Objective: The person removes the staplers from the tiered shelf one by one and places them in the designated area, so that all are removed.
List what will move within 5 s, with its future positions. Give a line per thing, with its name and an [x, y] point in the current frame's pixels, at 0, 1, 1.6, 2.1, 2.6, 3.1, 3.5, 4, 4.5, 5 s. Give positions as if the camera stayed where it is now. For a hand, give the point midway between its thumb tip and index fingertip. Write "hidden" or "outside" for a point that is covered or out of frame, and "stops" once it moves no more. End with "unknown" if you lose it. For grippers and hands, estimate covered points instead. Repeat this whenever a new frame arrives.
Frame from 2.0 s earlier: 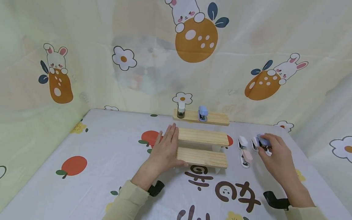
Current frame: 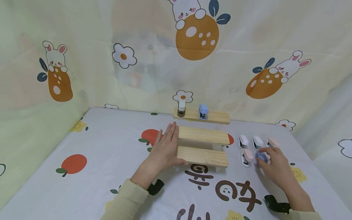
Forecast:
right hand: [260, 154] [252, 134] [235, 123] [222, 118] [210, 113] [205, 112] [206, 112] [206, 112] [207, 113] [213, 113]

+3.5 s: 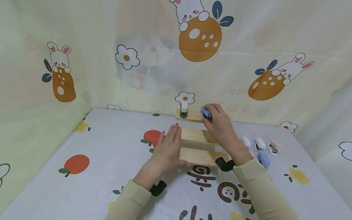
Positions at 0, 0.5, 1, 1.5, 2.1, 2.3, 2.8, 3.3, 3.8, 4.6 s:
blue mini stapler: [206, 113] [206, 113] [207, 113] [212, 113] [222, 113] [226, 113] [233, 115] [241, 119] [252, 125] [262, 134]
right hand: [208, 113] [209, 114] [210, 114] [215, 114] [224, 115] [227, 115] [234, 117] [243, 121] [252, 125] [263, 133]

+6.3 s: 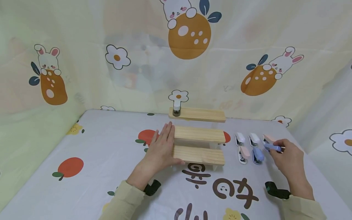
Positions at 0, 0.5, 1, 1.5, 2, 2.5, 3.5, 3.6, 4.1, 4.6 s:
blue mini stapler: [273, 148] [272, 154] stops
right hand: [274, 146] [275, 153] [273, 152] [273, 142] [263, 137] [252, 130] [222, 117] [219, 117] [203, 113] [187, 109]

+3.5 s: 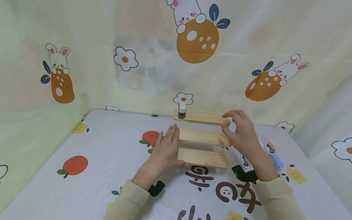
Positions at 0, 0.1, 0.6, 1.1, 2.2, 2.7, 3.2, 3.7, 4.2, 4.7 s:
white and olive green stapler: [182, 111] [182, 111] [182, 111] [182, 111] [184, 111] [186, 111] [188, 111] [192, 112] [197, 112] [204, 114]
right hand: [227, 121] [224, 121] [208, 116] [192, 112] [188, 111] [190, 109] [192, 108] [196, 110] [201, 111] [207, 113]

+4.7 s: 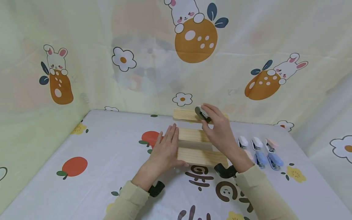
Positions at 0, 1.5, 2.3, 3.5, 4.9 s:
white and olive green stapler: [203, 114] [227, 127] [240, 137] [250, 154] [251, 172]
right hand: [206, 113] [231, 127] [243, 135] [251, 152] [249, 171]

